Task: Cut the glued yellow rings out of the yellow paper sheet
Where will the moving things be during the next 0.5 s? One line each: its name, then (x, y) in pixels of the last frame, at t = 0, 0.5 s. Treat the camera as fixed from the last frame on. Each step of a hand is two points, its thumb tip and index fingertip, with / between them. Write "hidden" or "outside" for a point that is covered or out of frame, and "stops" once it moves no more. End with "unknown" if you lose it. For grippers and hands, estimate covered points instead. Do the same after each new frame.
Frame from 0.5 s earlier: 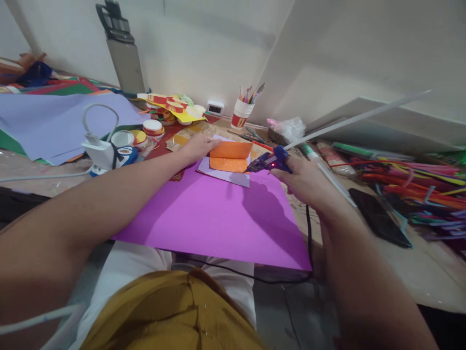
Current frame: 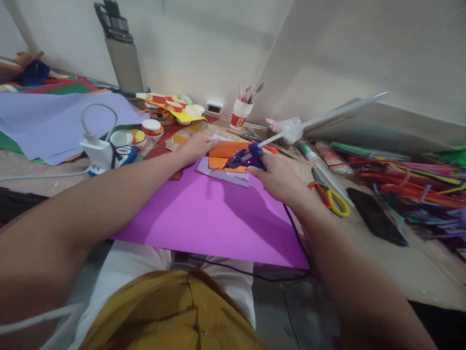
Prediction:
blue hot glue gun: (247, 157) (235, 154)
right hand: (249, 165)/(249, 167) (238, 163)/(237, 163)

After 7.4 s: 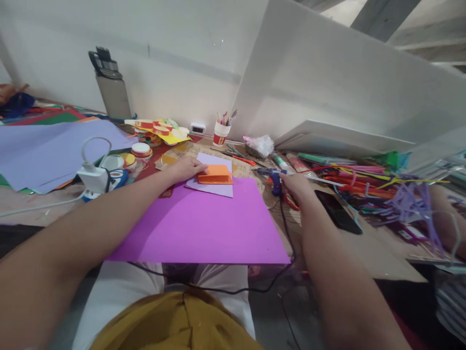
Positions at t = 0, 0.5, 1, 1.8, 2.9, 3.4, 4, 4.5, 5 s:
folded orange paper: (216, 175) (216, 175) (213, 175) (217, 174) (220, 165) (229, 157) (224, 159) stops
left hand: (207, 166)/(205, 174) (206, 177)/(210, 177) (204, 170)/(208, 169) (201, 169)/(203, 165) (215, 163)/(213, 162) (218, 158)/(209, 157) (217, 159)/(217, 154) (217, 154)/(216, 152) (221, 162)/(220, 159)

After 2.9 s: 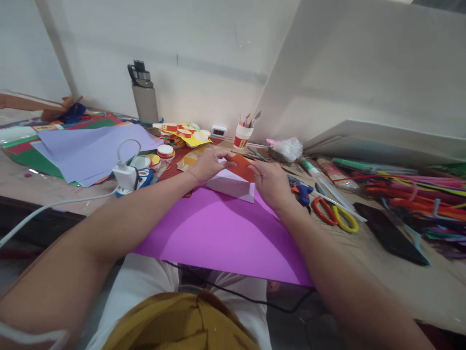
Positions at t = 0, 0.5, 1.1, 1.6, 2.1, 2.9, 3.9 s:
folded orange paper: (241, 167) (251, 159) (246, 161) (245, 161) (245, 160) (251, 153) (244, 166)
left hand: (236, 164)/(234, 164) (240, 159)/(230, 158) (239, 160)/(238, 155) (239, 156)/(238, 153) (243, 164)/(242, 161) (217, 132)/(238, 152) (242, 157)/(245, 156)
right hand: (250, 166)/(247, 170) (260, 160)/(262, 153) (264, 157)/(258, 161) (255, 160)/(250, 164) (249, 168)/(249, 160) (261, 166)/(248, 153) (250, 166)/(250, 157)

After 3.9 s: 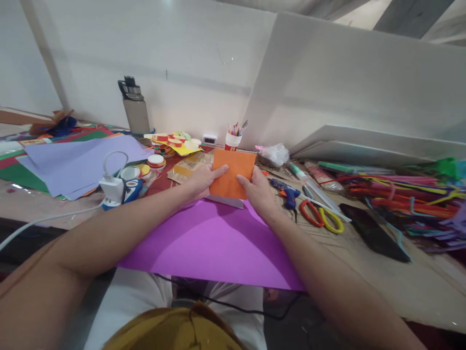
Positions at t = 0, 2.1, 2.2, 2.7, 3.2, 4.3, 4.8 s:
folded orange paper: (232, 174) (219, 190) (221, 187) (229, 185) (232, 174) (231, 171) (228, 173)
folded lavender paper: (226, 199) (226, 199) (225, 182) (231, 181) (232, 171) (231, 173) (229, 176)
left hand: (229, 166)/(233, 165) (221, 181)/(214, 176) (222, 181)/(215, 176) (228, 174)/(224, 168) (227, 171)/(226, 164) (226, 175)/(227, 167) (220, 172)/(222, 166)

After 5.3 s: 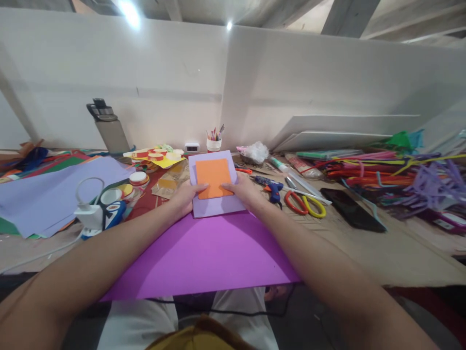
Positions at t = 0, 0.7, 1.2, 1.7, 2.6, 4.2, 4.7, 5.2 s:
blue hot glue gun: (272, 187) (270, 185) (272, 175) (273, 166) (271, 179) hidden (277, 185) (277, 185)
folded orange paper: (213, 179) (211, 181) (210, 182) (218, 184) (219, 179) (226, 188) stops
folded lavender paper: (215, 184) (212, 187) (212, 188) (220, 189) (221, 184) (226, 192) stops
yellow sheet with glued rings: (157, 157) (157, 157) (157, 157) (157, 157) (157, 157) (157, 157) (157, 155) (166, 147)
right hand: (221, 185)/(220, 177) (264, 175)/(273, 179) unknown

